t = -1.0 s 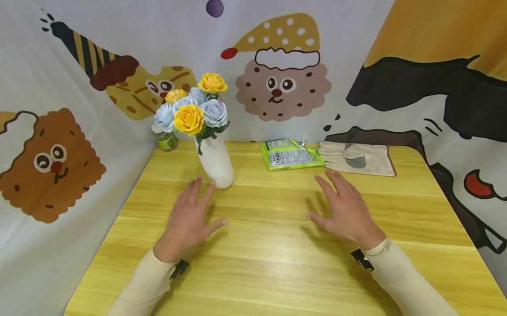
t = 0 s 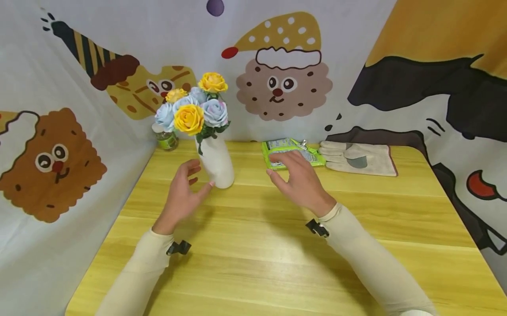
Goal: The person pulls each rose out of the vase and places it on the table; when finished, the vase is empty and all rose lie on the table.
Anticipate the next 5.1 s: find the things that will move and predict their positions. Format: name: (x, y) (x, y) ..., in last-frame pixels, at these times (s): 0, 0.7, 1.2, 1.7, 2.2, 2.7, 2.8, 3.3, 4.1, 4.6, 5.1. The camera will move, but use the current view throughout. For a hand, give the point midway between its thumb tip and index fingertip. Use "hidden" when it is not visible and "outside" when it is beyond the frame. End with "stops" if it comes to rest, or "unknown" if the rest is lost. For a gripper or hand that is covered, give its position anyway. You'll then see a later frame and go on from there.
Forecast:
pale blue rose with pink tinge: (215, 112) (215, 112) (215, 112) (213, 113) (234, 96) (278, 87) (290, 88) (337, 98) (278, 134) (256, 161) (248, 175)
left hand: (207, 171) (205, 154) (211, 148) stops
right hand: (269, 165) (228, 137) (217, 131) (213, 126) (227, 108) (255, 99) (265, 98) (303, 106) (270, 156) (252, 183) (246, 195)

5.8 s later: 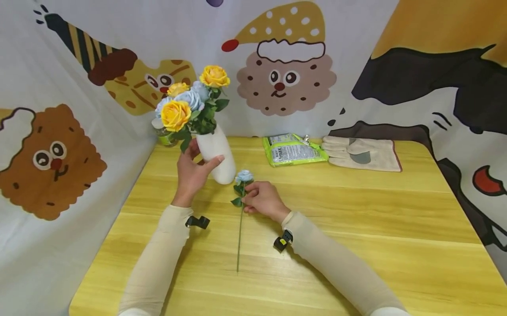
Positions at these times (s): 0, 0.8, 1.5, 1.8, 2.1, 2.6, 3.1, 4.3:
yellow rose: (176, 115) (176, 115) (176, 115) (176, 115) (176, 115) (181, 116) (199, 98) (341, 73)
right hand: (244, 196) (240, 181) (217, 151) (207, 137) (202, 131) (197, 133) (204, 122) (288, 96)

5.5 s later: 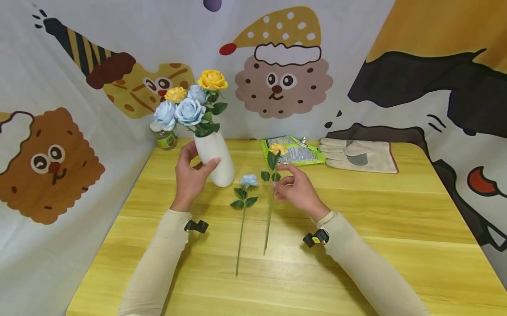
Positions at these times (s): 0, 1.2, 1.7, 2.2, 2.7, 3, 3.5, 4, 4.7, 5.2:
yellow rose: (278, 149) (265, 179) stops
yellow rose: (212, 81) (212, 81) (212, 81) (212, 81) (212, 81) (212, 81) (210, 82) (239, 63) (303, 63) (347, 78)
right hand: (275, 177) (269, 201) (265, 183) (246, 156) (223, 121) (213, 106) (209, 110) (223, 91) (269, 82) (306, 90)

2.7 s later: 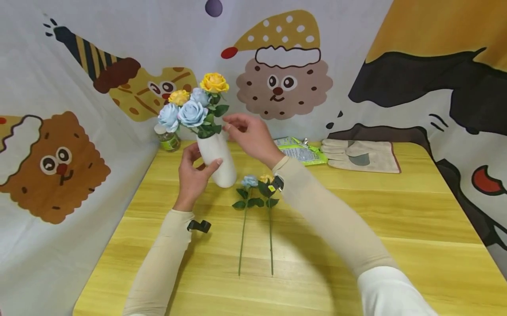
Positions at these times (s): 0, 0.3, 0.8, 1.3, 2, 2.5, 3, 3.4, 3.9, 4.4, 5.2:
yellow rose: (214, 83) (214, 83) (212, 85) (240, 66) (301, 64) (345, 78) (342, 101) (323, 114) (300, 142) (288, 169) (282, 178)
right hand: (224, 122) (215, 108) (211, 112) (224, 93) (269, 84) (306, 91) (310, 117) (304, 136) (296, 164) (292, 189) (284, 199)

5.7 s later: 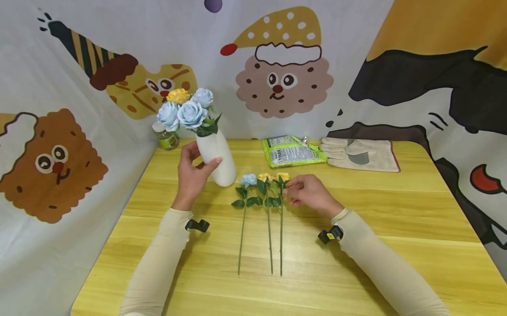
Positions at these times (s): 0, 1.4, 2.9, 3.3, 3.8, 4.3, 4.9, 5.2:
light blue rose: (192, 114) (192, 114) (193, 119) (201, 118) (222, 98) (260, 83) (327, 82) (343, 82)
right hand: (286, 190) (257, 157) (204, 135) (206, 127) (215, 110) (241, 97) (297, 92) (315, 97)

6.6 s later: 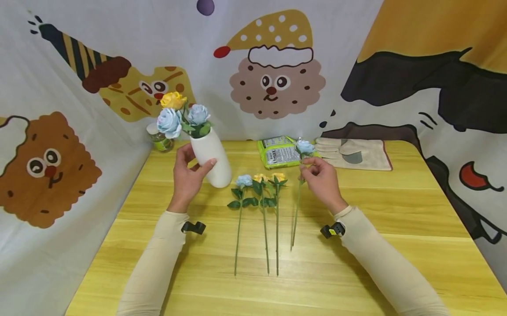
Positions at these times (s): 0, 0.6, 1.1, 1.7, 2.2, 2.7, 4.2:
light blue rose: (305, 147) (298, 169) (295, 178) stops
right hand: (302, 166) (298, 186) (296, 195) (297, 188) (292, 175) (272, 162) (186, 137)

